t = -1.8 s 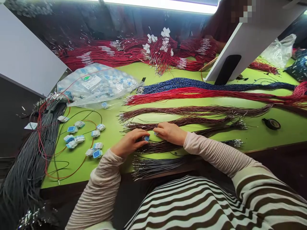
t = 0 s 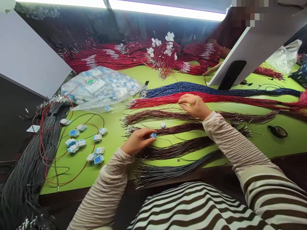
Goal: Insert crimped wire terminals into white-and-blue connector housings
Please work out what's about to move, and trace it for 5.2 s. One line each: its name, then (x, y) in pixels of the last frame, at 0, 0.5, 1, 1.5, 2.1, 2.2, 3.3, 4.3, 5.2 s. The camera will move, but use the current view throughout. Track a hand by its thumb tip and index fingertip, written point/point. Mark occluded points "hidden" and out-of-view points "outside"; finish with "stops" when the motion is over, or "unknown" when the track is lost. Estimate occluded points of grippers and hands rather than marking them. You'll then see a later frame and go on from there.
brown crimped wire: (194, 109) (192, 110) (192, 100) (195, 108) (192, 117) (192, 117) (200, 129) (195, 127) (196, 128)
left hand: (155, 138)/(157, 133) (155, 138)/(157, 133) (156, 137)/(158, 132) (158, 139)/(161, 134) (158, 136)/(160, 131) (159, 137)/(161, 132) (161, 144)/(162, 134) (160, 142)/(163, 133) (160, 142)/(164, 134)
right hand: (180, 105)/(177, 106) (164, 104)/(167, 105) (167, 85)/(169, 90) (172, 96)/(172, 99) (166, 115)/(158, 116) (160, 112)/(153, 113) (167, 134)/(171, 138) (164, 137)/(166, 143) (164, 137)/(168, 143)

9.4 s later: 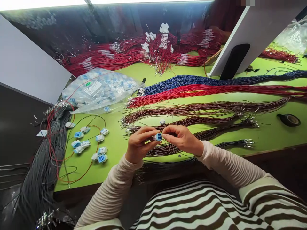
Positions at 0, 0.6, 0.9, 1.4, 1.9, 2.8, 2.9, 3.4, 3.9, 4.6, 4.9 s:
white-and-blue connector housing: (158, 137) (159, 138) (159, 139) (159, 139) (158, 139) (159, 140) (158, 139) (158, 139) (155, 140) (152, 141) (151, 141)
brown crimped wire: (196, 127) (195, 128) (196, 129) (196, 128) (196, 129) (196, 129) (196, 129) (197, 129) (190, 129) (183, 137) (183, 136)
left hand: (161, 142)/(162, 132) (161, 142)/(162, 134) (161, 142)/(163, 133) (162, 143)/(164, 134) (162, 143)/(163, 134) (162, 144)/(164, 135) (161, 145)/(163, 134) (161, 145)/(163, 134) (157, 144)/(159, 136) (155, 144)/(155, 138) (154, 144)/(154, 139)
right hand: (163, 137)/(163, 139) (165, 136)/(165, 138) (163, 137)/(163, 139) (163, 137)/(162, 139) (162, 138)/(162, 140) (163, 138)/(163, 141) (163, 139)/(163, 141) (163, 139)/(163, 142) (177, 132)/(174, 131) (158, 128)/(162, 129) (160, 127)/(160, 128)

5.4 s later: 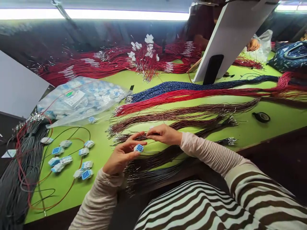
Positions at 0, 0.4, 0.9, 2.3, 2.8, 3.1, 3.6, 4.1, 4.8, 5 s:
white-and-blue connector housing: (139, 148) (138, 142) (137, 146) (147, 135) (144, 139) (143, 140) (143, 141) (143, 142) (145, 144) (145, 144)
brown crimped wire: (168, 136) (166, 136) (167, 129) (171, 140) (162, 149) (162, 149) (162, 149) (161, 150) (161, 150) (162, 156)
blue striped crimped wire: hidden hidden (196, 86) (202, 99) (196, 102) (199, 102) (203, 105) (196, 105) (193, 104) (193, 104)
left hand: (141, 152)/(144, 144) (141, 146)/(141, 142) (140, 149)/(140, 143) (146, 131)/(147, 130) (144, 133)/(144, 133) (145, 133)/(144, 134) (150, 137)/(153, 135) (148, 133)/(148, 135) (149, 135)/(148, 135) (150, 134)/(149, 137)
right hand: (148, 138)/(146, 139) (147, 136)/(146, 138) (157, 88)/(156, 90) (147, 125)/(143, 124) (147, 132)/(148, 131) (150, 130)/(149, 132) (156, 132)/(158, 135) (152, 138)/(150, 134) (154, 133)/(153, 132) (155, 129)/(154, 129)

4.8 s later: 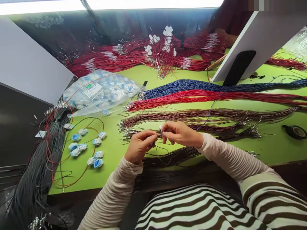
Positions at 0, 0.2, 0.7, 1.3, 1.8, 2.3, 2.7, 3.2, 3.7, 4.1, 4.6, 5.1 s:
white-and-blue connector housing: (153, 144) (153, 145) (154, 143) (154, 140) (153, 136) (156, 134) (157, 135) (157, 135) (158, 136) (158, 135) (158, 136) (158, 138)
brown crimped wire: (169, 154) (170, 160) (167, 162) (167, 159) (166, 151) (166, 157) (167, 154) (169, 153) (170, 155) (171, 150) (171, 154) (172, 155)
left hand: (158, 136)/(157, 136) (159, 136)/(158, 138) (159, 134)/(158, 136) (157, 132)/(157, 134) (153, 133)/(155, 132) (157, 136)/(157, 129) (160, 138)/(158, 129) (160, 138)/(157, 130) (161, 139)/(159, 131) stops

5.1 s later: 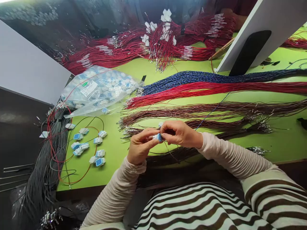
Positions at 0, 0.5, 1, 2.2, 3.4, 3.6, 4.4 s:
white-and-blue connector housing: (157, 137) (156, 135) (158, 135) (156, 134) (147, 139) (151, 143) (155, 149)
brown crimped wire: (172, 155) (167, 156) (168, 157) (172, 153) (169, 149) (169, 150) (168, 159)
left hand: (159, 141)/(157, 132) (154, 132)/(158, 130) (156, 132)/(159, 130) (158, 136)/(157, 129) (150, 141)/(150, 135) (152, 143)/(152, 138) (155, 154)/(159, 146)
right hand: (161, 136)/(163, 137) (164, 132)/(161, 131) (161, 132)/(161, 133) (161, 132)/(161, 134) (166, 129)/(166, 131) (173, 126)/(171, 128) (170, 117)/(169, 118)

